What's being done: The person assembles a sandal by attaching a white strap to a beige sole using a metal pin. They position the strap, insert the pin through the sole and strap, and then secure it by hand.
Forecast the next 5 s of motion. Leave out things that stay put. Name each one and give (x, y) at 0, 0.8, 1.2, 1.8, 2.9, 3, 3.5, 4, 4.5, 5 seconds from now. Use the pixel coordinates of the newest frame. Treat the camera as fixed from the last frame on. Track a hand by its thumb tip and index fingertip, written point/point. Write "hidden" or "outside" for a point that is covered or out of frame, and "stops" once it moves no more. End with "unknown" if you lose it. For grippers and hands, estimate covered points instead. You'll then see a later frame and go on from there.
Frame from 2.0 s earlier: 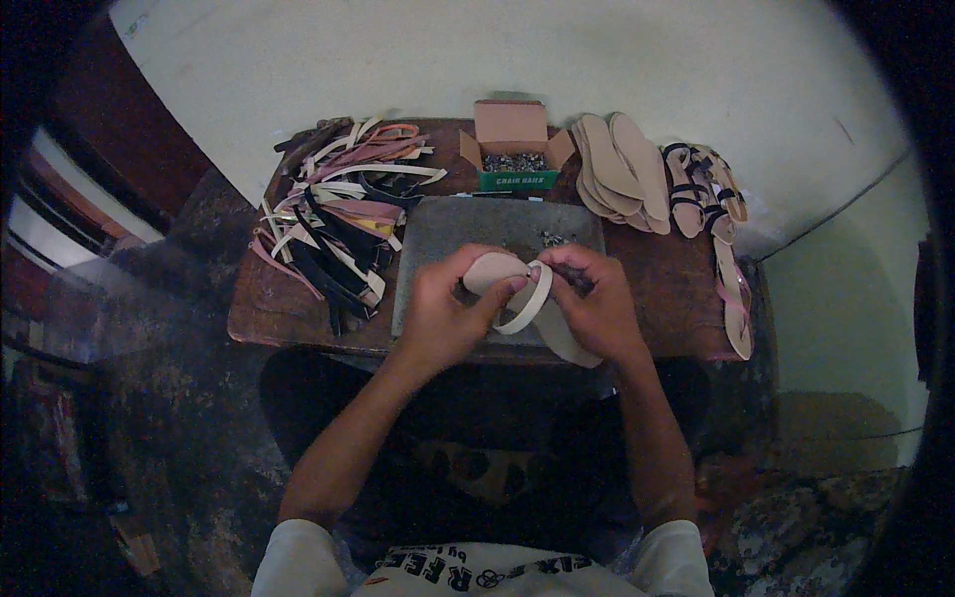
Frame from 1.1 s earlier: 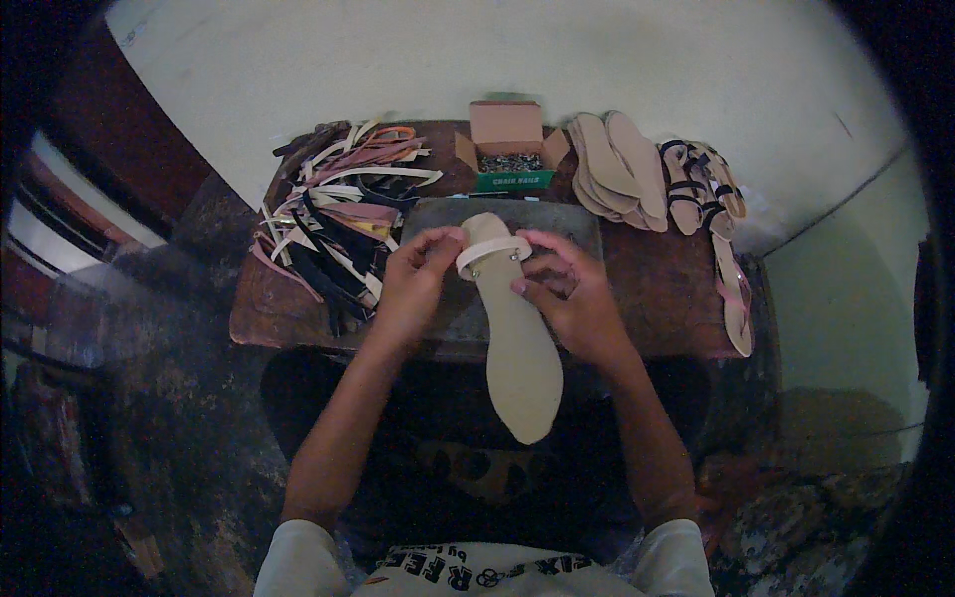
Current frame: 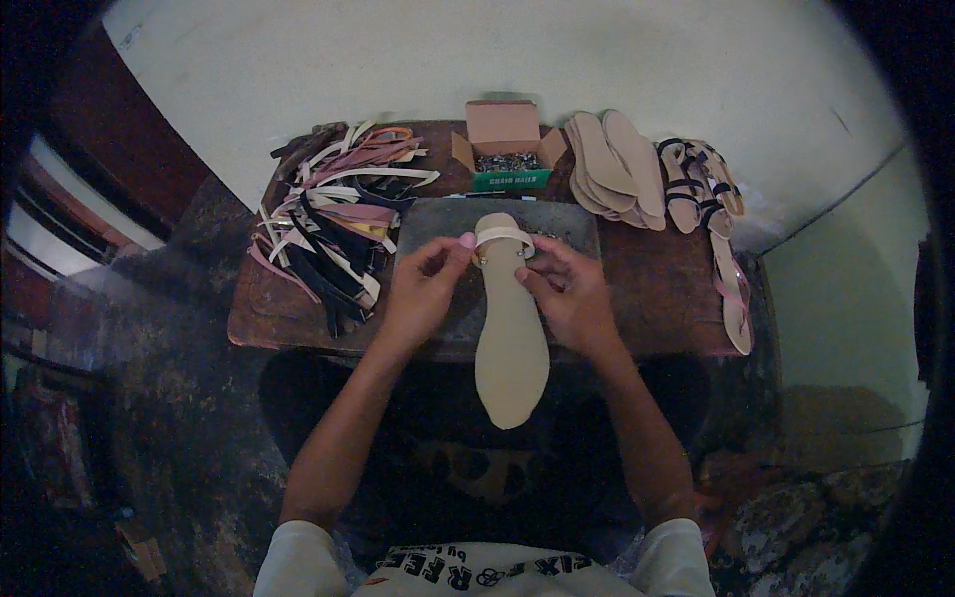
beige sandal sole with white heel loop: (509, 321) (502, 321) (498, 322) (503, 324) (498, 322) (499, 322) (499, 321) (500, 318) (498, 316) (489, 317)
left hand: (470, 248)/(472, 256) (484, 259)/(476, 257) (482, 258)/(469, 239) (487, 259)/(482, 249) (483, 276)/(474, 250) (483, 277)/(474, 251) (484, 276)/(475, 247) (481, 272)/(473, 272) (482, 270)/(476, 272) (474, 270)/(474, 269)
right hand: (519, 272)/(526, 243) (523, 252)/(515, 260) (519, 257)/(512, 255) (520, 272)/(522, 252) (514, 272)/(519, 250) (514, 273)/(519, 251) (512, 269)/(518, 251) (513, 266)/(519, 249) (513, 266)/(519, 249) (507, 271)/(511, 251)

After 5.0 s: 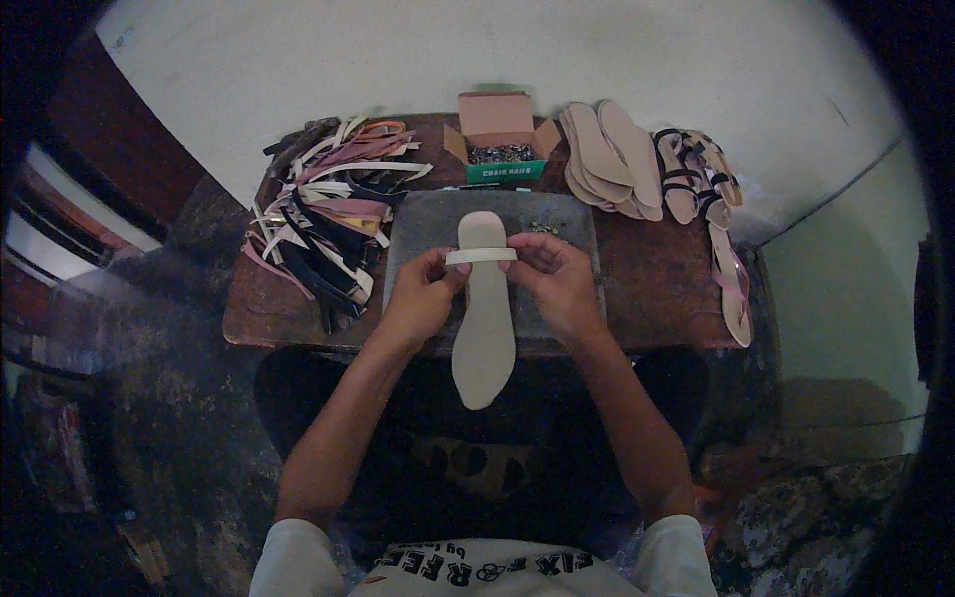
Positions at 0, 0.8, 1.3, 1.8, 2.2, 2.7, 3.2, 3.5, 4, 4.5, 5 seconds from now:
beige sandal sole with white heel loop: (485, 310) (481, 308) (481, 306) (478, 309) (469, 309) (496, 281) (490, 275) stops
left hand: (469, 264)/(470, 262) (469, 257)/(467, 259) (465, 261)/(464, 257) (471, 256)/(461, 255) (466, 247)/(453, 248) (479, 272)/(469, 253) (477, 279)/(468, 255) (478, 284)/(474, 255) (477, 270)/(474, 250) (272, 218)/(267, 208) (290, 227)/(286, 216)
right hand: (502, 264)/(506, 244) (505, 260)/(511, 239) (502, 261)/(509, 245) (500, 260)/(515, 233) (494, 267)/(510, 236) (512, 250)/(526, 225) (502, 272)/(510, 239) (500, 279)/(509, 242) (506, 276)/(508, 248) (381, 252)/(375, 228) (387, 165)/(376, 152)

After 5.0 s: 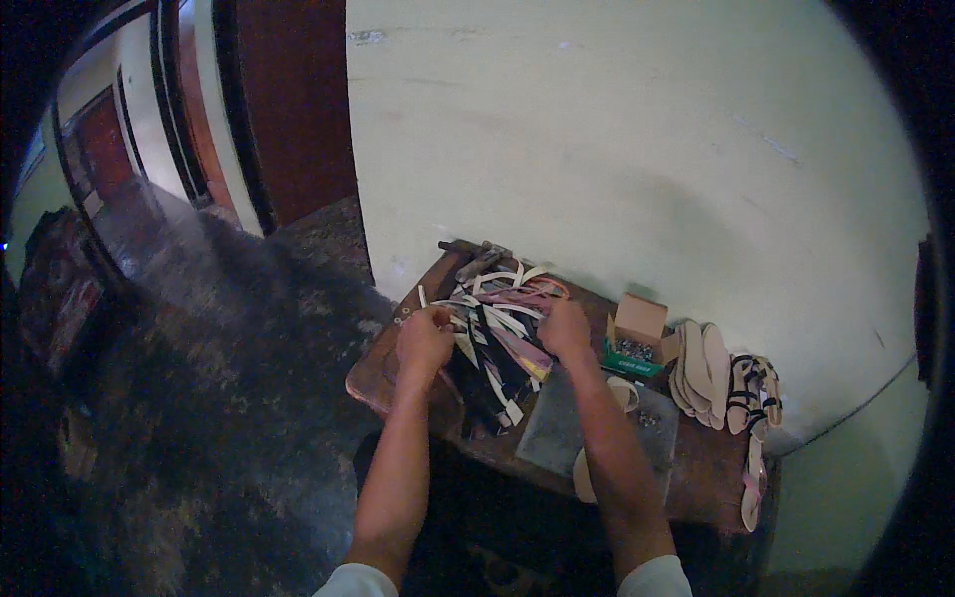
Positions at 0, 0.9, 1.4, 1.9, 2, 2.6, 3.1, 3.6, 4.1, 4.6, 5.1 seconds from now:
long white strap: (516, 309) (639, 420) (628, 411) (609, 427) (607, 427) (600, 439) (593, 449) (597, 441) (595, 439) (595, 431) (594, 431)
left hand: (448, 329)/(446, 316) (590, 419)/(586, 420) (576, 400)/(579, 391) (584, 431)/(583, 418) (586, 433)/(586, 420) (585, 452)/(582, 432) (576, 453)/(584, 425) (550, 442)/(553, 427) (565, 448)/(560, 439) (571, 431)/(564, 425) (574, 423)/(562, 426)
right hand: (545, 319)/(539, 304) (649, 421)/(649, 414) (676, 419)/(671, 414) (644, 434)/(642, 428) (639, 439)/(639, 429) (617, 458)/(615, 443) (609, 465)/(615, 440) (619, 464)/(622, 448) (610, 457)/(614, 447) (616, 449)/(613, 442) (616, 447)/(609, 452)

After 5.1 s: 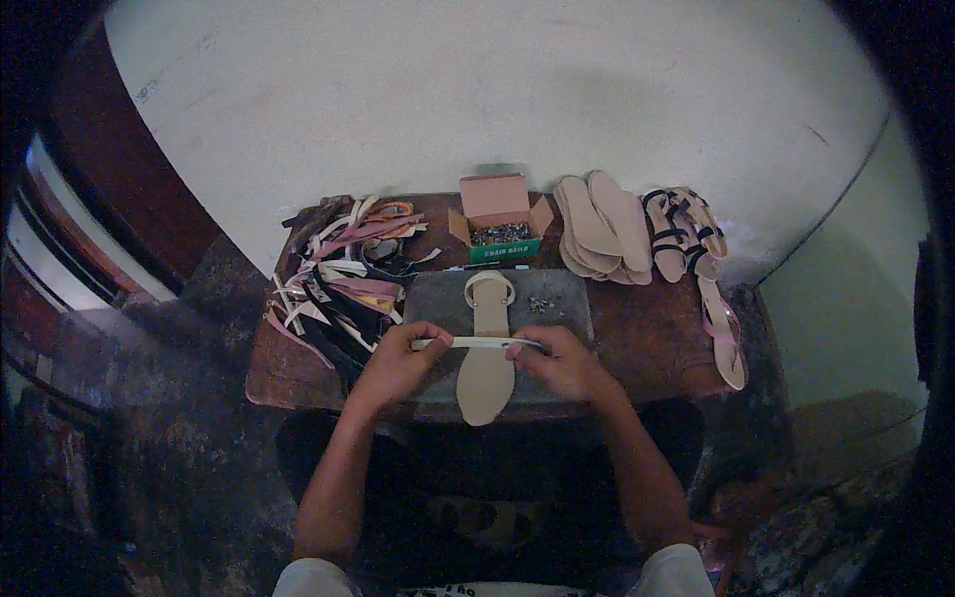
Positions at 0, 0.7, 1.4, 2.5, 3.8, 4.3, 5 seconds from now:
beige sandal sole with white heel loop: (489, 348) (489, 348) (489, 348) (482, 353) (494, 315) (492, 317) (486, 329)
long white strap: (479, 342) (484, 344) (530, 353) (492, 354) (513, 323) (509, 329) (508, 299)
left hand: (449, 342)/(444, 349) (456, 341)/(453, 350) (505, 363)/(499, 354) (456, 367)/(455, 356) (468, 343)/(465, 328) (466, 344)/(463, 326) (459, 341)/(455, 321)
right hand: (510, 351)/(510, 357) (511, 341)/(523, 356) (554, 362)/(561, 355) (514, 368)/(512, 354) (515, 336)/(518, 325) (511, 339)/(515, 327) (515, 329)/(529, 304)

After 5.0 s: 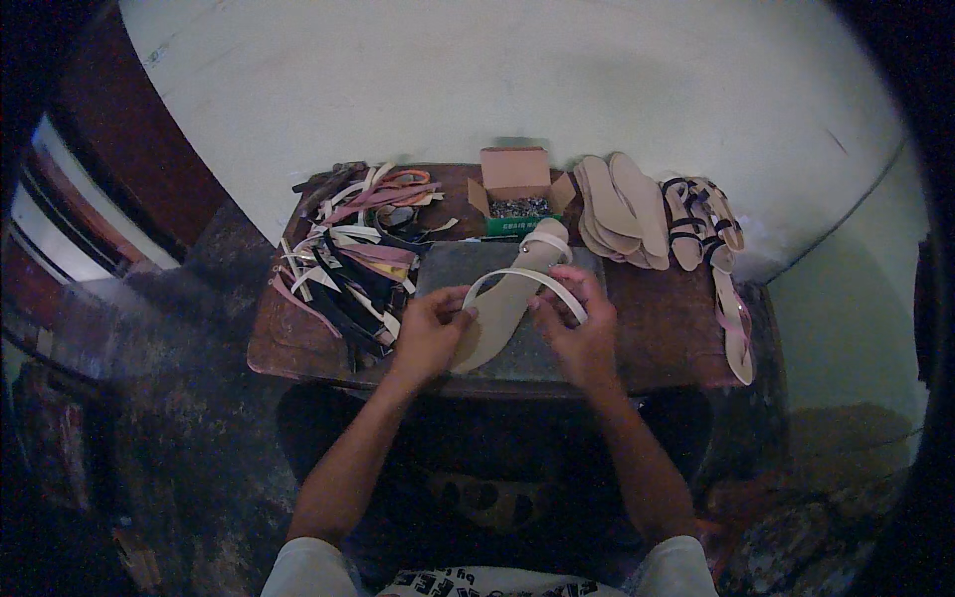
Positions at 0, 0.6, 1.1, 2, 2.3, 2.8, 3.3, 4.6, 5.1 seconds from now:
beige sandal sole with white heel loop: (506, 301) (527, 321) (528, 333) (534, 336) (537, 335) (536, 334) (540, 335) (518, 296) (513, 283)
long white strap: (528, 273) (524, 245) (566, 297) (542, 258) (529, 248) (496, 242) (511, 242) (442, 225) (421, 234)
left hand: (475, 313)/(472, 293) (492, 326)/(490, 312) (509, 333)/(508, 319) (519, 340)/(510, 325) (518, 336)/(509, 323) (515, 335)/(508, 321) (517, 335)/(511, 322) (486, 302)/(474, 287) (480, 298)/(464, 286)
right hand: (535, 303)/(551, 279) (536, 301)/(573, 240) (521, 322)/(523, 309) (529, 311)/(526, 300) (525, 313)/(521, 297) (524, 316)/(515, 298) (523, 311)/(519, 297) (550, 290)/(548, 272) (569, 291)/(569, 281)

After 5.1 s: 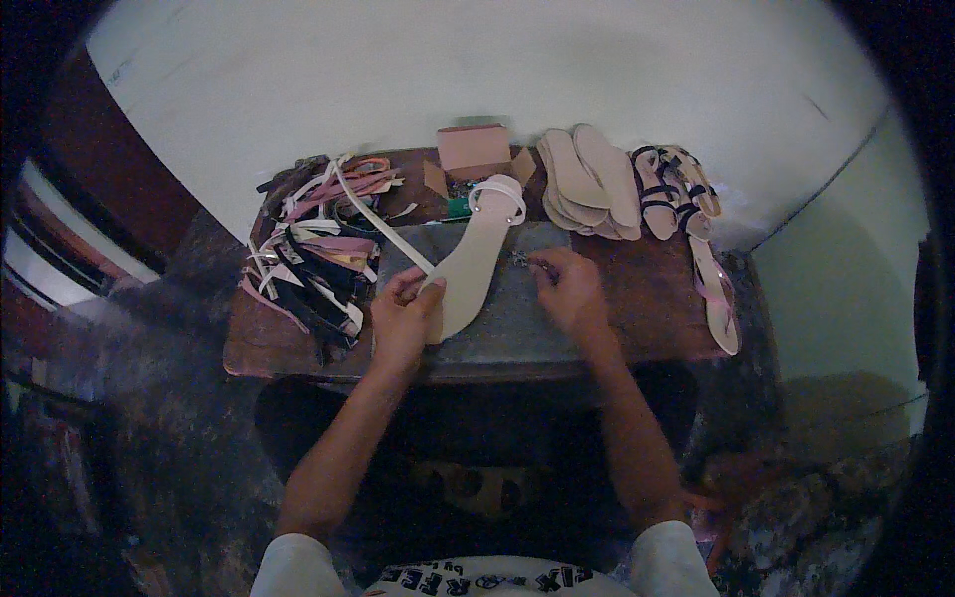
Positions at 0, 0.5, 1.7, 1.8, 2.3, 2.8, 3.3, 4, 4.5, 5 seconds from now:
beige sandal sole with white heel loop: (473, 264) (479, 272) (477, 277) (482, 280) (503, 298) (506, 313) (515, 319) (512, 312) (499, 298) (493, 295)
long white strap: (378, 222) (390, 225) (400, 208) (414, 199) (461, 197) (498, 209) (494, 206) (481, 207) (457, 196) (463, 198)
small metal pin: (534, 266) hidden (509, 279) (501, 285) (478, 293) (489, 291) (491, 289) (494, 288) (479, 296) (471, 299)
left hand: (441, 282)/(425, 271) (445, 284)/(428, 274) (445, 286)/(435, 274) (449, 286)/(440, 272) (470, 299)/(465, 281) (482, 309)/(479, 291) (491, 314)/(485, 301) (482, 308)/(473, 298) (466, 295)/(458, 287) (470, 301)/(468, 280)
right hand: (533, 268)/(533, 257) (523, 271)/(522, 263) (514, 286)/(515, 275) (508, 291)/(508, 278) (497, 300)/(487, 290) (501, 291)/(496, 279) (505, 292)/(500, 280) (504, 290)/(504, 277) (493, 302)/(489, 291) (492, 303)/(487, 292)

